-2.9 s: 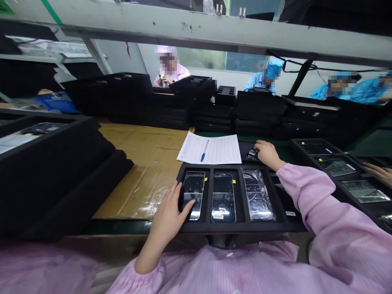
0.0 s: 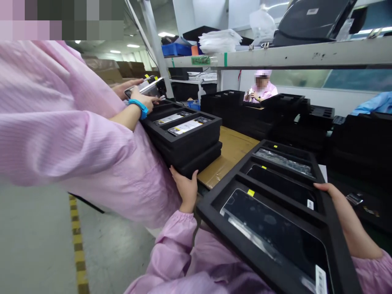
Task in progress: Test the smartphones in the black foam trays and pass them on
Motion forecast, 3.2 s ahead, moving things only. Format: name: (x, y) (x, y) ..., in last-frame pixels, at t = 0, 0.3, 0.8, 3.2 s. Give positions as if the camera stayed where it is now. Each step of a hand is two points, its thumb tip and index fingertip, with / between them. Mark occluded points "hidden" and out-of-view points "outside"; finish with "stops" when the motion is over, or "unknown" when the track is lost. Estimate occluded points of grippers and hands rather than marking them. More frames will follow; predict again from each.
black foam tray of switched-off phones: (279, 208) (260, 203) (241, 200) (227, 162)
left hand: (197, 170)/(171, 165) (198, 167)/(175, 162) (199, 162)/(177, 157) (187, 168)/(187, 167)
right hand: (309, 188)/(307, 190) (291, 187)/(289, 186) (270, 180)/(269, 177) (255, 166)/(260, 160)

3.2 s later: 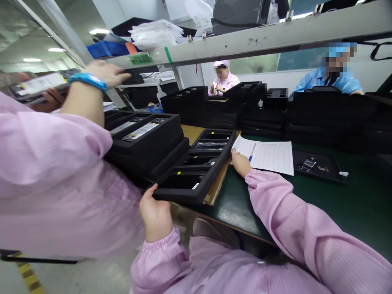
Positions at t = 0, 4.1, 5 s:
left hand: (155, 183)/(155, 182) (207, 196)/(203, 189) (237, 189)/(229, 181)
right hand: (229, 159)/(232, 151) outside outside

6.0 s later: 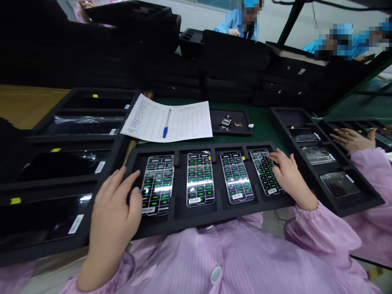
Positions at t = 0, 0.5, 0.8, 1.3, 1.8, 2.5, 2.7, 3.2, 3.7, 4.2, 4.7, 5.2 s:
left hand: (137, 187)/(144, 170) (137, 188)/(145, 173) (154, 183)/(160, 167) (155, 179)/(158, 162) (156, 190)/(161, 167) (153, 209)/(159, 192) (154, 205)/(157, 182) (157, 199)/(167, 177) (230, 185)/(233, 169) (240, 195)/(245, 181) (173, 179)/(182, 160) (146, 185)/(157, 171)
right hand: (276, 166)/(268, 156) (236, 172)/(224, 162) (215, 176)/(204, 166) (215, 174)/(203, 164) (217, 186)/(204, 175) (238, 180)/(225, 169) (248, 170)/(238, 160) (279, 171)/(270, 161) (280, 177)/(270, 169) (285, 180)/(276, 174) (277, 168)/(269, 160) (235, 175)/(223, 168)

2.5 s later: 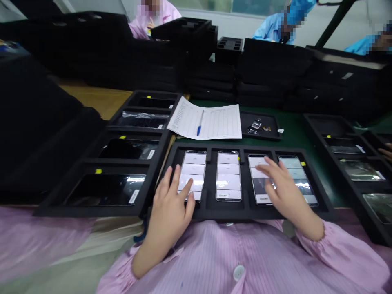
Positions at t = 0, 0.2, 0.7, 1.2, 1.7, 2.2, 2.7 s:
left hand: (191, 193)/(194, 180) (192, 190)/(196, 171) (196, 186)/(207, 168) (260, 185)/(262, 170) (269, 196)/(274, 183) (212, 170)/(220, 155) (189, 172)/(195, 162)
right hand: (268, 181)/(256, 169) (277, 173)/(267, 162) (313, 179)/(303, 168) (314, 186)/(302, 175) (321, 190)/(310, 182) (310, 176)/(301, 166) (265, 176)/(252, 168)

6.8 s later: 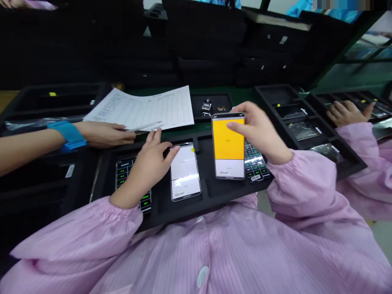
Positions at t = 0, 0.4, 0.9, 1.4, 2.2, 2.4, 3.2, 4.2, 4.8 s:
smartphone with yellow sticker: (185, 171) (183, 175) (170, 172) (152, 167) (181, 175) stops
smartphone with yellow sticker: (228, 146) (218, 166) stops
right hand: (229, 125)/(234, 117) (226, 132)/(228, 128) (278, 147)/(278, 140) (268, 155)/(263, 151) (252, 176)/(244, 172) (221, 190)/(215, 183) (196, 198)/(186, 186) (195, 187)/(187, 169) (182, 203)/(168, 191)

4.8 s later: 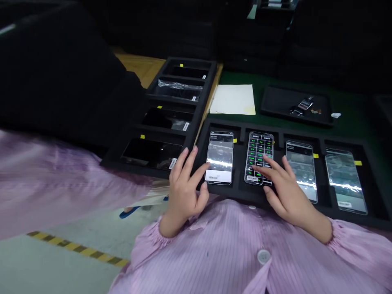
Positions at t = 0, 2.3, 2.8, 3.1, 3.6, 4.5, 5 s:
smartphone with yellow sticker: (219, 158) (223, 142) (250, 141) (244, 137) (229, 147) (219, 156) (219, 156)
small metal USB test plug: hidden (300, 174) (286, 181) (282, 177) hidden hidden (321, 171)
left hand: (204, 183)/(211, 164) (230, 148)/(225, 132) (257, 141)/(250, 130) (259, 143)/(239, 123) (241, 149)/(223, 123) (264, 141)/(256, 135) (268, 131)/(261, 140)
right hand: (265, 188)/(254, 171) (306, 179)/(296, 184) (297, 185)/(293, 191) (287, 179)/(285, 186) (306, 136)/(309, 139) outside/(391, 119) (326, 172)/(313, 158)

